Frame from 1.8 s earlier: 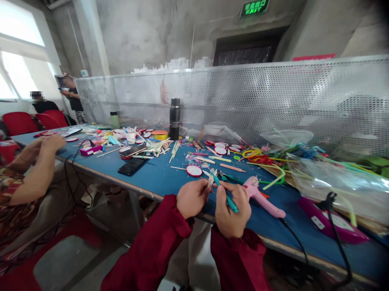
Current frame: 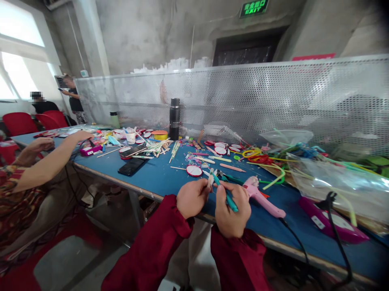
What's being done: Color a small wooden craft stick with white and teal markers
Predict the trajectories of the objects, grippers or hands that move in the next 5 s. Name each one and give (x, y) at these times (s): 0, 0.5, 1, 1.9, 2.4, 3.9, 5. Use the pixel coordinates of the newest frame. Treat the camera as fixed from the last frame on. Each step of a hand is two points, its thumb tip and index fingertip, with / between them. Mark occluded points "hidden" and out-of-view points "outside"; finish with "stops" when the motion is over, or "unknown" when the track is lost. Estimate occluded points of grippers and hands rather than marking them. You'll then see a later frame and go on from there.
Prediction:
teal craft tool: (226, 196) (226, 195) (226, 195) (227, 196) (226, 195) (227, 189) (220, 188)
left hand: (210, 187)/(209, 195) (210, 187)/(210, 195) (209, 187)/(209, 195) (208, 188)/(210, 195) (208, 187)/(210, 194) (208, 183)/(210, 189) outside
right hand: (220, 186)/(218, 186) (220, 186)/(218, 185) (221, 187)/(218, 186) (222, 186)/(219, 187) (221, 187)/(218, 187) (221, 182)/(220, 177) (207, 182)/(212, 184)

